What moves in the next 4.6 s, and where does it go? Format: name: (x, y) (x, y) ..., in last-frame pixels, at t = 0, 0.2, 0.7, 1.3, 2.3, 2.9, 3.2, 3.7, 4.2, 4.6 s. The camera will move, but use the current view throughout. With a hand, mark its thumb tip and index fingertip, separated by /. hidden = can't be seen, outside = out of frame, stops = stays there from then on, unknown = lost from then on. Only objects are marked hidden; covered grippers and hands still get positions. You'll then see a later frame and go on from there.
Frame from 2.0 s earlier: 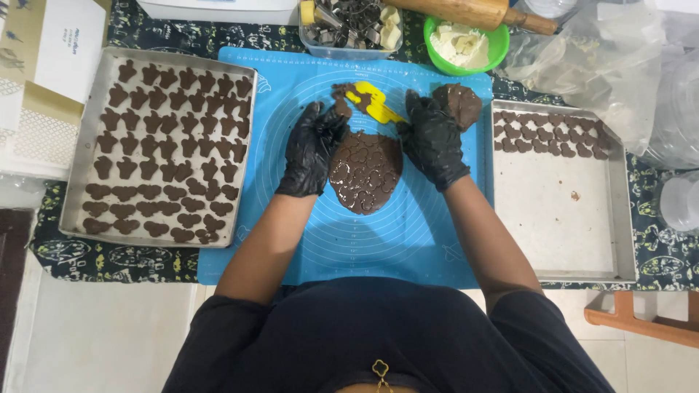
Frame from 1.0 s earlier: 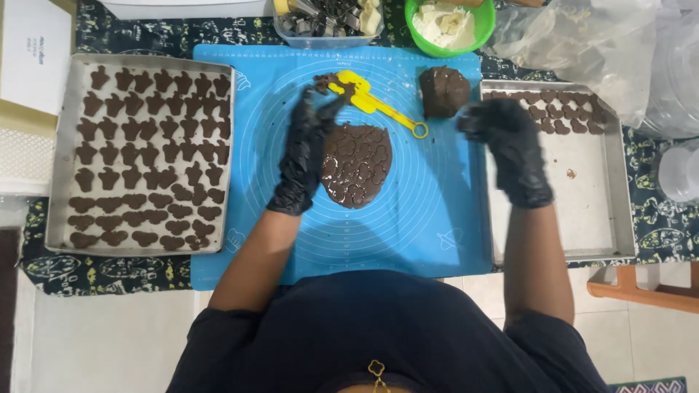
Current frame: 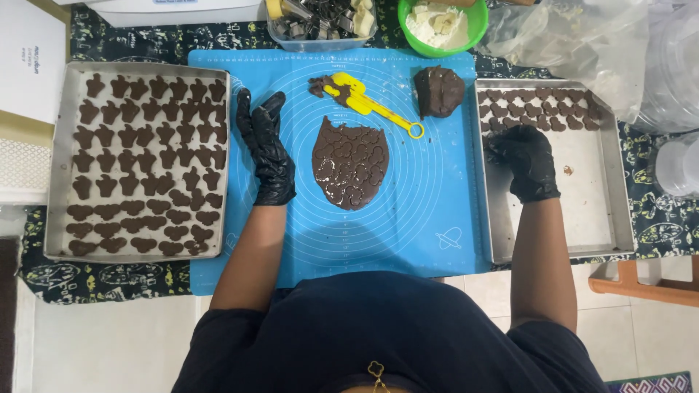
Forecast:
yellow spatula: (369, 105) (369, 105) (369, 105) (369, 105) (359, 105) (344, 102) (345, 113) (399, 123) (401, 124) (392, 130)
chocolate dough scrap: (343, 95) (343, 95) (343, 95) (343, 95) (343, 95) (336, 89) (334, 101) (317, 109) (310, 112) (310, 112)
left hand: (264, 115)/(258, 88) (263, 114)/(257, 88) (261, 114)/(253, 88) (259, 113)/(248, 90) (298, 114)/(283, 89) (328, 123)/(309, 93) (352, 124)/(346, 88) (352, 141)/(322, 93) (416, 251)/(432, 213) (407, 223)/(406, 182)
right hand: (490, 145)/(493, 140) (486, 139)/(495, 131) (485, 133)/(495, 129) (488, 134)/(492, 132) (385, 121)/(385, 96) (371, 120)/(377, 102) (372, 143)/(371, 123) (415, 136)/(421, 130) (416, 138)/(424, 133) (407, 144)/(414, 136)

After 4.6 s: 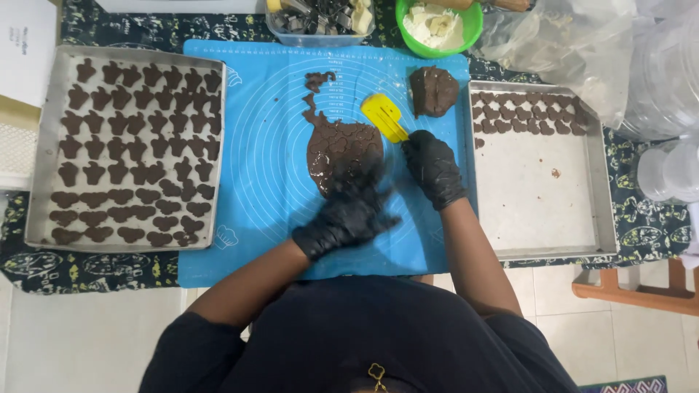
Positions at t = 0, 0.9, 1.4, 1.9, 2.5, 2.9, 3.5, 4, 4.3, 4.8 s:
yellow spatula: (391, 126) (384, 126) (383, 130) (379, 131) (387, 138) (388, 134) (378, 129) (362, 127) (368, 122) (367, 106)
small chocolate dough cutout: hidden hidden hidden hidden hidden (347, 130) (338, 122) (327, 118) (313, 116) (362, 130)
small chocolate dough cutout: hidden hidden hidden (363, 135) (363, 135) (365, 133) (356, 124) (342, 121) (347, 112) (355, 109)
left hand: (400, 222)/(401, 181) (360, 188)/(326, 133) (358, 188)/(325, 133) (356, 187)/(323, 134) (360, 184)/(319, 130) (339, 163)/(294, 116) (321, 124)/(322, 103) (308, 124)/(308, 99) (290, 125)/(303, 104) (323, 131)/(339, 117)
right hand: (402, 144)/(409, 138) (396, 142)/(403, 134) (404, 156)/(411, 147) (395, 143)/(399, 137) (398, 137)/(403, 131) (417, 142)/(408, 132) (406, 144)/(403, 128) (390, 143)/(386, 133) (393, 130)/(392, 122) (379, 113)/(372, 101)

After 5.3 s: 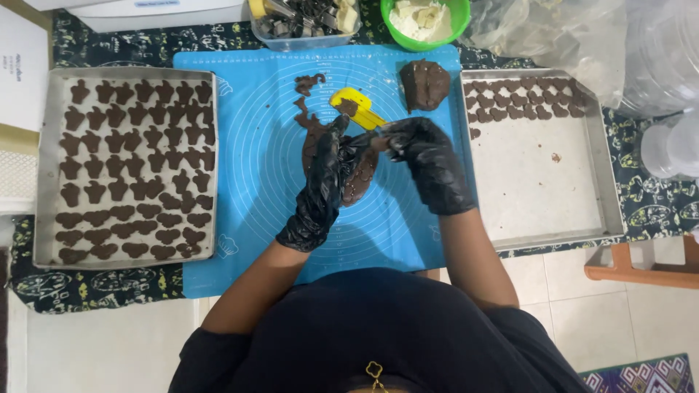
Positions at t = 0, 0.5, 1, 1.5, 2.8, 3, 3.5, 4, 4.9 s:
yellow spatula: (368, 118) (368, 118) (368, 118) (368, 118) (369, 119) (367, 117) (349, 134) (342, 99) (353, 102)
small chocolate dough cutout: (379, 143) (491, 124) (488, 130) stops
small chocolate dough cutout: (347, 107) (347, 107) (347, 107) (347, 107) (349, 110) (349, 100) (326, 125) (310, 112) (336, 117)
left hand: (343, 143)/(347, 125) (274, 134)/(247, 106) (264, 129)/(242, 105) (263, 131)/(252, 104) (295, 137)/(273, 110) (305, 144)/(301, 114) (316, 140)/(314, 120) (310, 126)/(307, 111) (336, 139)/(311, 95)
right hand: (398, 144)/(399, 120) (509, 126)/(504, 116) (496, 132)/(494, 127) (495, 126)/(502, 120) (390, 140)/(396, 120) (381, 149)/(392, 129) (371, 158)/(375, 145) (358, 128)/(370, 110) (348, 121)/(348, 114)

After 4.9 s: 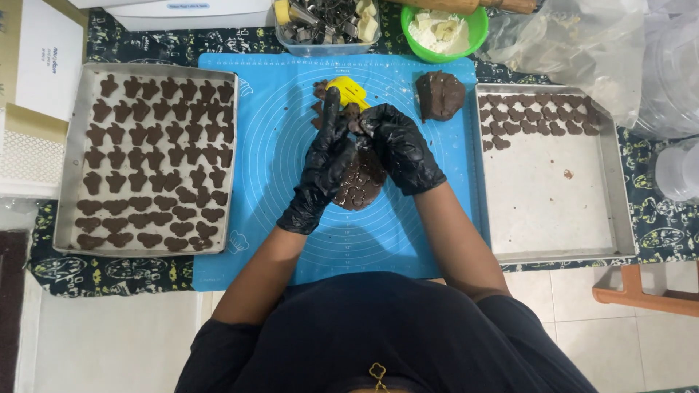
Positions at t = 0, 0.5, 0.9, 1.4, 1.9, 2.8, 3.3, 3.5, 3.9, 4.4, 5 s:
yellow spatula: (356, 98) (356, 98) (356, 98) (356, 98) (356, 98) (356, 98) (356, 98) (370, 110) (368, 113) (362, 105) (392, 129)
small chocolate dough cutout: (356, 120) (476, 123) (525, 141) (520, 142) stops
left hand: (353, 142)/(332, 98) (325, 127)/(320, 95) (306, 117)/(305, 92) (308, 117)/(300, 97) (309, 117)/(299, 97) (303, 116)/(298, 90) (319, 127)/(292, 83) (305, 127)/(278, 85) (307, 127)/(285, 86) (319, 136)/(291, 84) (316, 127)/(285, 85)
right hand: (365, 126)/(365, 119) (491, 132)/(498, 110) (545, 149)/(534, 137) (530, 141)/(525, 137) (532, 147)/(529, 146) (575, 137)/(582, 130) (429, 128)/(427, 115) (401, 139)/(399, 114) (396, 141)/(404, 115) (386, 134)/(393, 114) (420, 147)/(422, 133)

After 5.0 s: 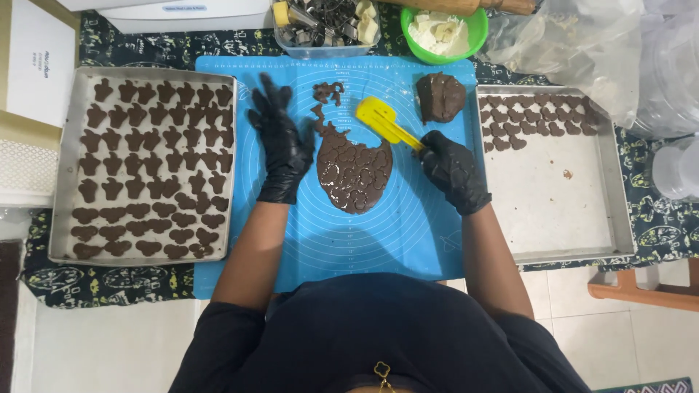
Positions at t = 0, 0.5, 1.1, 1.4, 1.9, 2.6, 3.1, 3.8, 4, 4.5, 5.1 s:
yellow spatula: (393, 130) (363, 123) (371, 132) (372, 130) (375, 121) (343, 113) (346, 99) (353, 95) stops
small chocolate dough cutout: hidden (337, 143) (337, 143) (337, 143) (340, 125) (318, 106) (309, 114) (327, 123) (327, 122) (314, 109) (312, 108)
left hand: (313, 127)/(282, 85) (309, 120)/(276, 86) (297, 120)/(269, 90) (295, 117)/(263, 88) (300, 110)/(277, 85) (295, 122)/(290, 101) (290, 115)/(278, 97) (323, 127)/(305, 94) (316, 125)/(299, 96) (307, 117)/(307, 99) (291, 119)/(289, 98)
right hand: (420, 146)/(421, 132) (392, 139)/(392, 127) (393, 131)/(395, 122) (395, 125)/(394, 114) (412, 121)/(405, 109) (382, 144)/(382, 133) (389, 123)/(386, 109) (340, 127)/(345, 100) (343, 129)/(343, 101) (342, 103)/(340, 84) (333, 94)/(332, 83)

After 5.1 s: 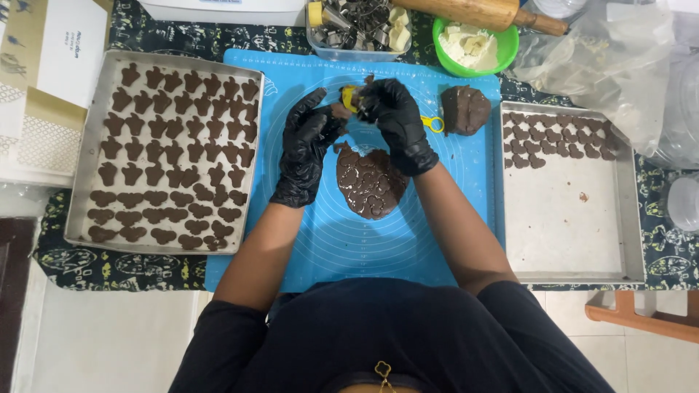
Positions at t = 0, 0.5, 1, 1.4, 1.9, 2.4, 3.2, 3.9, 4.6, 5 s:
yellow spatula: (355, 100) (355, 100) (355, 100) (355, 100) (355, 100) (355, 100) (355, 100) (355, 100) (355, 100) (389, 114)
small chocolate dough cutout: (340, 111) (348, 104) (367, 115) (361, 126) (412, 131) (564, 162) (551, 161) stops
left hand: (319, 120)/(319, 100) (322, 121)/(330, 90) (346, 137)/(345, 96) (353, 133)/(348, 100) (342, 122)/(326, 92) (331, 117)/(327, 96) (324, 121)/(325, 100) (324, 121)/(325, 101) (325, 118)/(326, 94) (329, 153)/(322, 95)
right hand: (363, 100)/(363, 88) (369, 110)/(362, 96) (386, 119)/(383, 97) (374, 139)/(377, 110) (417, 134)/(426, 112) (576, 157)/(571, 151) (562, 171)/(566, 163) (560, 168)/(572, 161) (477, 117)/(478, 110) (407, 126)/(413, 101)

